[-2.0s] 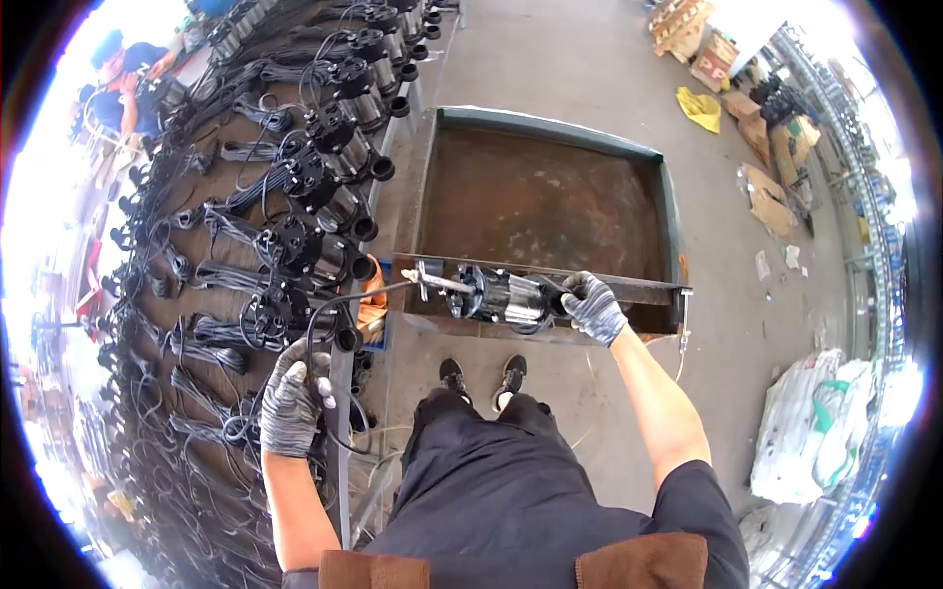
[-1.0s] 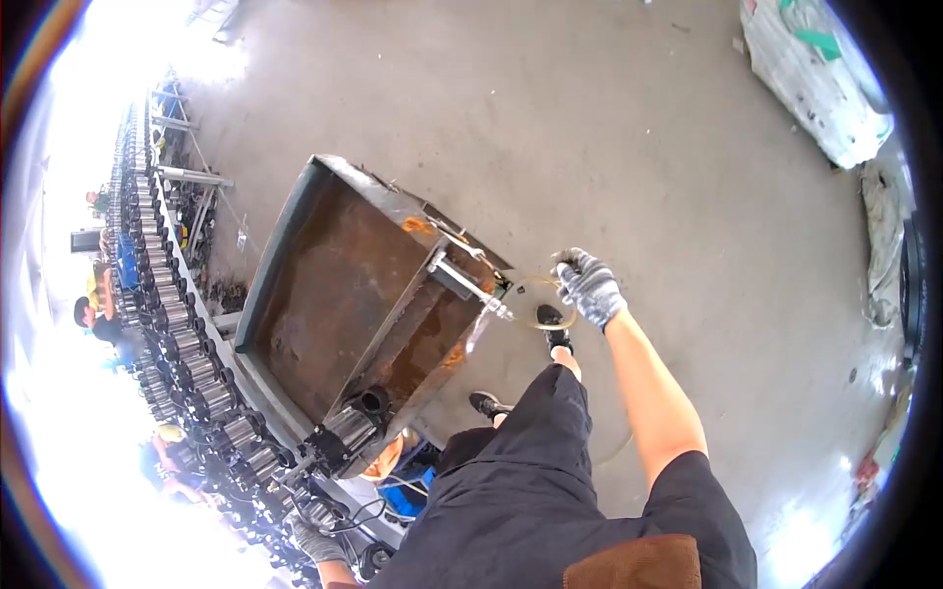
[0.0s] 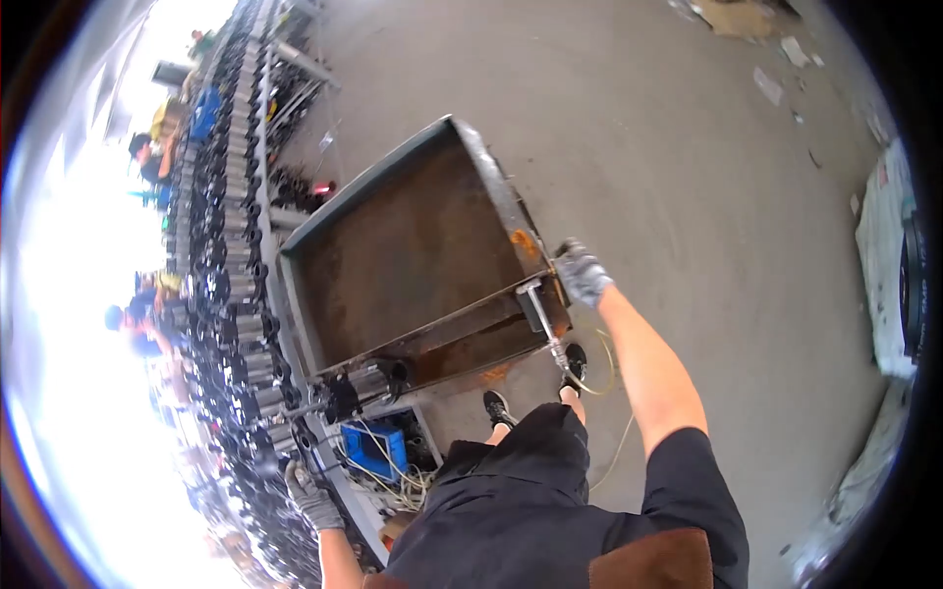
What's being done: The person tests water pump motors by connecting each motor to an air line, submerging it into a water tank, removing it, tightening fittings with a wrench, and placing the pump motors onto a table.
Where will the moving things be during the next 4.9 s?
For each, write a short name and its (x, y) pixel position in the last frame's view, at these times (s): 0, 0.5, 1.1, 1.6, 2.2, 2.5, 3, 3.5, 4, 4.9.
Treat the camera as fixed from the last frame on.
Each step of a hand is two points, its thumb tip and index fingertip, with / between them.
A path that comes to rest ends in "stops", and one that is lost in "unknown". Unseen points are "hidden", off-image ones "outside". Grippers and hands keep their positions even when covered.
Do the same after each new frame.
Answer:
steel and black pump motor with cord: (361, 387) (357, 388) (357, 388) (345, 394) (350, 387) (365, 376) (359, 382) (348, 383) (361, 381) (339, 393)
silver open-end wrench: (566, 253) (364, 423) (269, 497) (258, 453) (254, 458) (240, 460) (255, 456) (249, 449) (262, 448) (259, 458)
T-handle metal fitting with brass tip: (306, 409) (290, 413) (290, 413) (290, 412) (295, 409) (314, 395) (307, 402) (293, 400) (310, 400) (282, 416)
left hand: (297, 471)/(295, 464) (353, 464)/(364, 460) (344, 472)/(350, 466) (337, 429)/(307, 399) (309, 397)/(314, 384) (342, 400)/(335, 382) (354, 413)/(315, 385) (325, 409)/(323, 388) (356, 413)/(319, 383) (300, 402)/(309, 398)
right hand: (559, 260)/(560, 253) (482, 394)/(464, 385) (350, 471)/(355, 462) (326, 422)/(339, 432) (325, 440)/(333, 453) (306, 440)/(308, 453) (322, 433)/(338, 455) (318, 435)/(321, 452) (328, 427)/(349, 448) (330, 444)/(346, 470)

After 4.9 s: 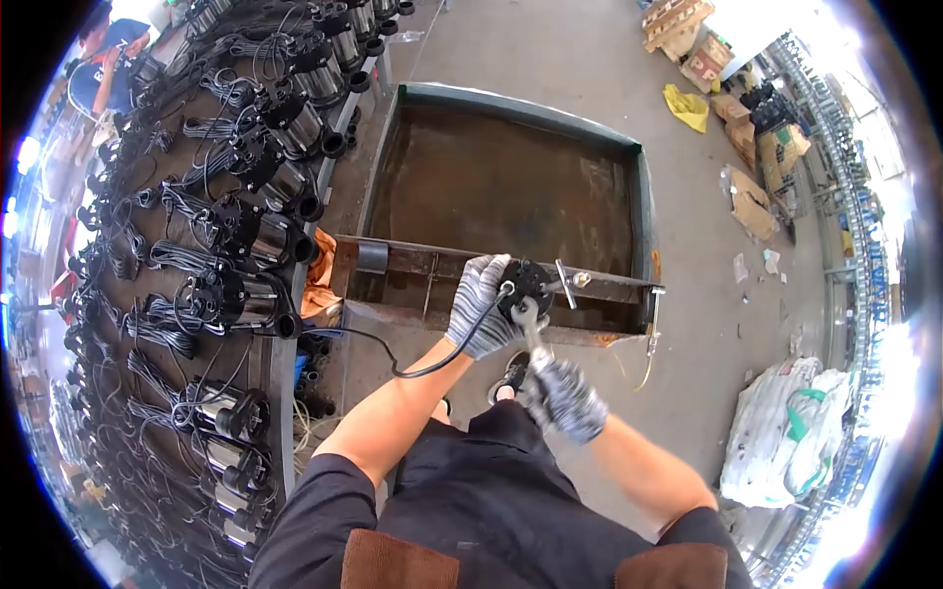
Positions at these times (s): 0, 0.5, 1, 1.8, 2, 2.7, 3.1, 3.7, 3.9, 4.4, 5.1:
steel and black pump motor with cord: (526, 289) (527, 288) (530, 289) (531, 287) (530, 289) (530, 289) (575, 297) (503, 295) (479, 292) (505, 297) (498, 286)
silver open-end wrench: (533, 337) (534, 302) (508, 315) (539, 308) (536, 312) (506, 316) (602, 347) (656, 302) (646, 280) hidden hidden
T-handle metal fitting with brass tip: (569, 283) (569, 285) (574, 288) (576, 285) (573, 290) (567, 287) (567, 288) (490, 278) (462, 274) (482, 290) (459, 289)
left hand: (528, 274)/(521, 275) (540, 322)/(510, 259) (515, 290)/(509, 256) (543, 308)/(522, 259) (533, 307)/(509, 261) (517, 291)/(509, 258) (565, 330)/(529, 257) (469, 275)/(442, 253) (430, 297)/(430, 255) (453, 307)/(433, 279) (396, 277)/(400, 299)
right hand: (533, 349)/(536, 391) (543, 311)/(549, 341) (504, 329)/(492, 369) (547, 310)/(568, 351) (541, 314)/(553, 349) (507, 331)/(488, 371) (598, 363)/(585, 389) (661, 308)/(654, 304) (650, 291)/(644, 286) (662, 300)/(656, 297) (542, 291)/(540, 279)

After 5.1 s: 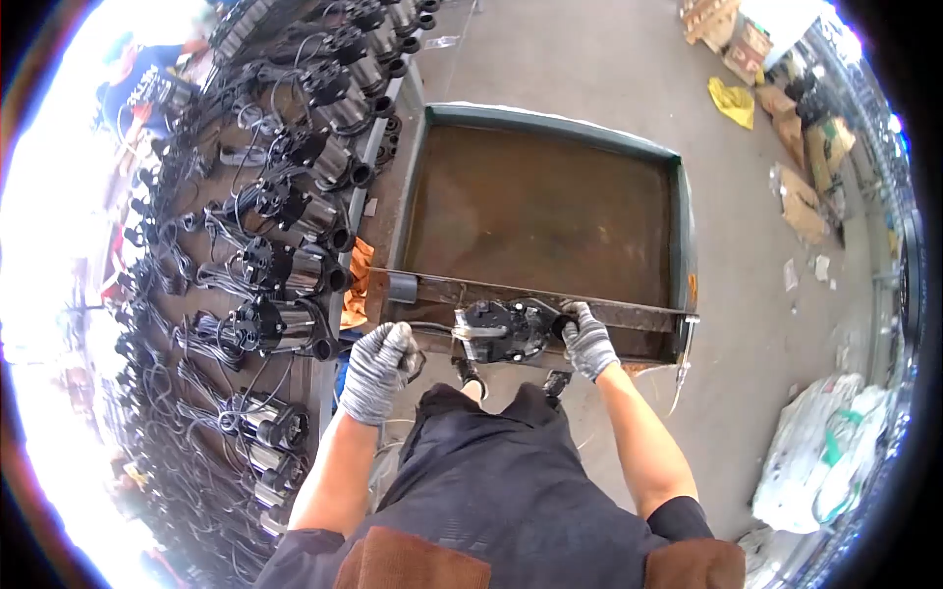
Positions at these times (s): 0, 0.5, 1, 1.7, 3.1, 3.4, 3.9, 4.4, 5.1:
steel and black pump motor with cord: (511, 330) (522, 253) (512, 255) (514, 259) (516, 253) (520, 249) (498, 210) (507, 230) (447, 289)
T-handle metal fitting with brass tip: (471, 333) (448, 224) (455, 236) (462, 232) (459, 229) (465, 215) (498, 154) (541, 219) (347, 298)
left hand: (406, 328)/(412, 347) (374, 325)/(376, 326) (407, 255)/(405, 258) (411, 235)/(403, 241) (411, 233)/(402, 240) (413, 231)/(398, 227) (394, 221)/(408, 237) (426, 220)/(447, 243) (305, 296)/(318, 306)
right hand: (565, 324)/(565, 311) (610, 234)/(611, 234) (578, 244)/(586, 241) (578, 250)/(590, 245) (573, 249)/(584, 241) (581, 245)/(586, 240) (580, 235)/(579, 215) (562, 231)/(557, 215) (527, 263)/(520, 253)

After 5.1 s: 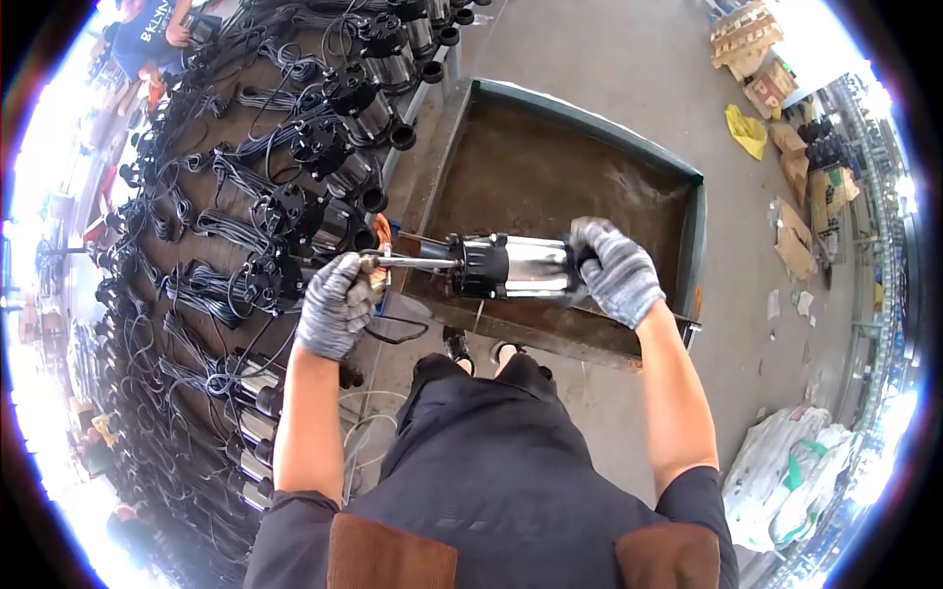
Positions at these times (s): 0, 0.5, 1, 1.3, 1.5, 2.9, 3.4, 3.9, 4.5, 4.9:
steel and black pump motor with cord: (516, 267) (515, 308) stops
T-handle metal fitting with brass tip: (405, 262) (432, 280) (445, 284) (444, 286) (443, 285) (442, 292) (440, 293) (434, 276) (420, 259) (415, 259)
left hand: (354, 254)/(369, 267) (403, 289)/(410, 294) (419, 295)/(427, 276) (424, 293)/(428, 276) (432, 280)/(427, 281) (425, 278)/(431, 282) (417, 279)/(418, 279) (406, 264)/(408, 283) (402, 263)/(403, 269) (491, 338)/(459, 295)
right hand: (589, 254)/(584, 243) (564, 309)/(566, 307) (557, 316)/(567, 310) (560, 318)/(565, 312) (562, 317)/(565, 311) (561, 311)/(565, 311) (561, 313)/(565, 311) (561, 312)/(563, 308) (614, 309)/(618, 309) (578, 345)/(580, 341)

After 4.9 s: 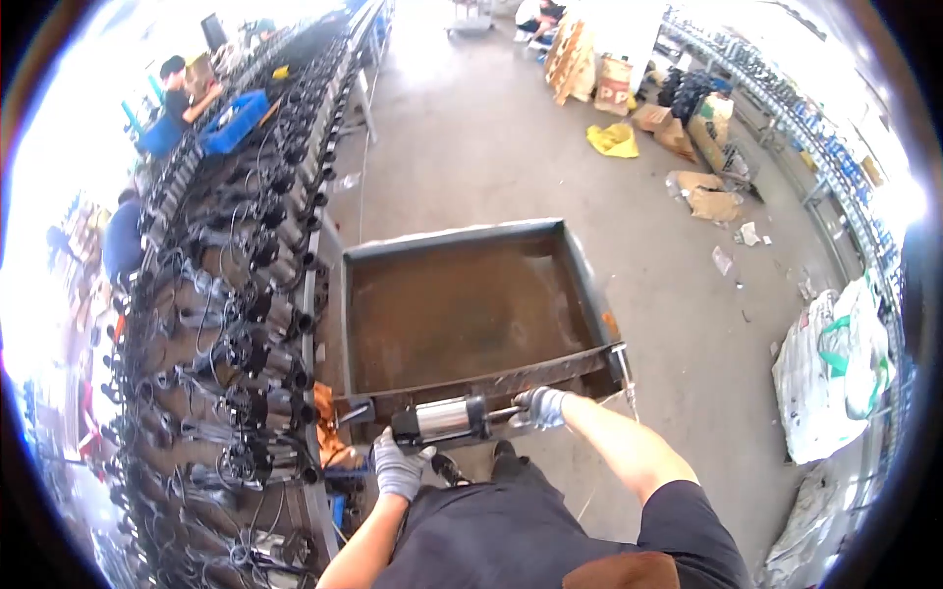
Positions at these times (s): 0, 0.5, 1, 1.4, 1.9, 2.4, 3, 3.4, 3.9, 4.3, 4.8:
steel and black pump motor with cord: (442, 421) (440, 417) (438, 419) (434, 418) (438, 419) (442, 419) (516, 401) (510, 405) (503, 412) (435, 430) (305, 505)
metal rod fitting: (505, 412) (506, 412) (503, 413) (505, 411) (500, 411) (505, 405) (619, 364) (617, 367) hidden hidden hidden
left hand: (428, 450)/(388, 428) (425, 443)/(389, 425) (425, 442)/(391, 425) (420, 437)/(394, 424) (416, 445)/(388, 427) (378, 459)/(373, 456) (466, 436)/(462, 433) (464, 444)/(456, 438) (449, 471)/(445, 464) (333, 497)/(330, 494) (161, 483)/(154, 489)
right hand: (513, 422)/(515, 418) (503, 396)/(515, 419) (508, 421)/(518, 418) (514, 409)/(506, 406) (518, 412)/(505, 395) (522, 396)/(520, 395) (624, 378)/(625, 374) (574, 385)/(572, 382) (525, 382)/(522, 372) (511, 398)/(494, 388) (391, 477)/(385, 472)

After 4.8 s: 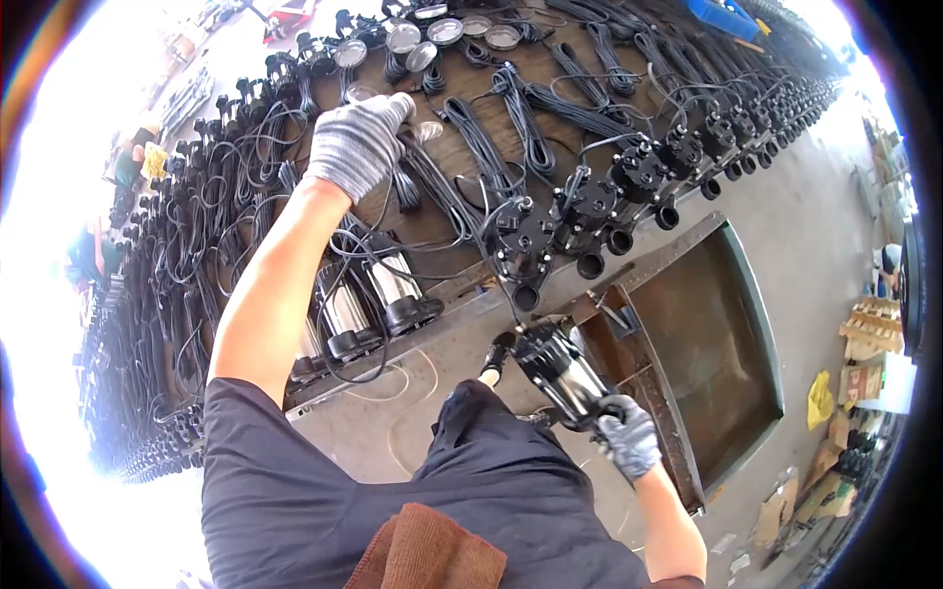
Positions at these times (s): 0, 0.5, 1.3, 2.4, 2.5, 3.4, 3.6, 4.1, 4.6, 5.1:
steel and black pump motor with cord: (563, 371) (476, 324) (428, 245) (458, 251) stops
steel and black pump motor with cord: (522, 244) (522, 244) (522, 244) (590, 287) (638, 341) (649, 432) (648, 423) stops
left hand: (427, 128)/(400, 119) (379, 165)/(371, 165) (365, 199)/(366, 172) (661, 310)/(638, 315) (702, 339)/(677, 341) (553, 278)/(574, 279) (550, 283)/(563, 282) (493, 238)/(523, 225) (441, 166)/(459, 160) (595, 351)/(602, 342)
right hand: (606, 420)/(603, 407) (512, 358)/(512, 367) (454, 254)/(459, 273) (593, 374)/(592, 360) (606, 374)/(602, 355) (669, 471)/(676, 452) (667, 459)/(676, 436) (673, 444)/(678, 426) (676, 446)/(683, 432) (679, 443)/(688, 437)

